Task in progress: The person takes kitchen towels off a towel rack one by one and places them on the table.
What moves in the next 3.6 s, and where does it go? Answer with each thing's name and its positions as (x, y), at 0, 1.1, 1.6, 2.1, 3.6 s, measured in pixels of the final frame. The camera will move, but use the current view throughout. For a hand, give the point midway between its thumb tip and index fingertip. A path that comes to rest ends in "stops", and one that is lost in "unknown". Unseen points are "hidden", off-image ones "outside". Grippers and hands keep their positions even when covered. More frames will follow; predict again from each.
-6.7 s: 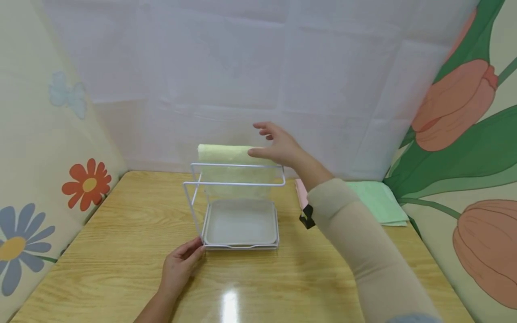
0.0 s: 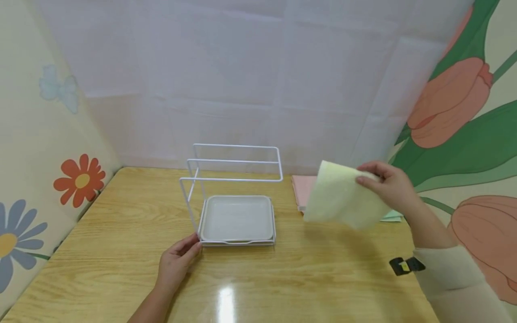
pale yellow kitchen towel: (346, 196) (342, 263) (337, 257) (333, 253) (329, 246)
right hand: (338, 174) (334, 239) (318, 223) (308, 218) (309, 234)

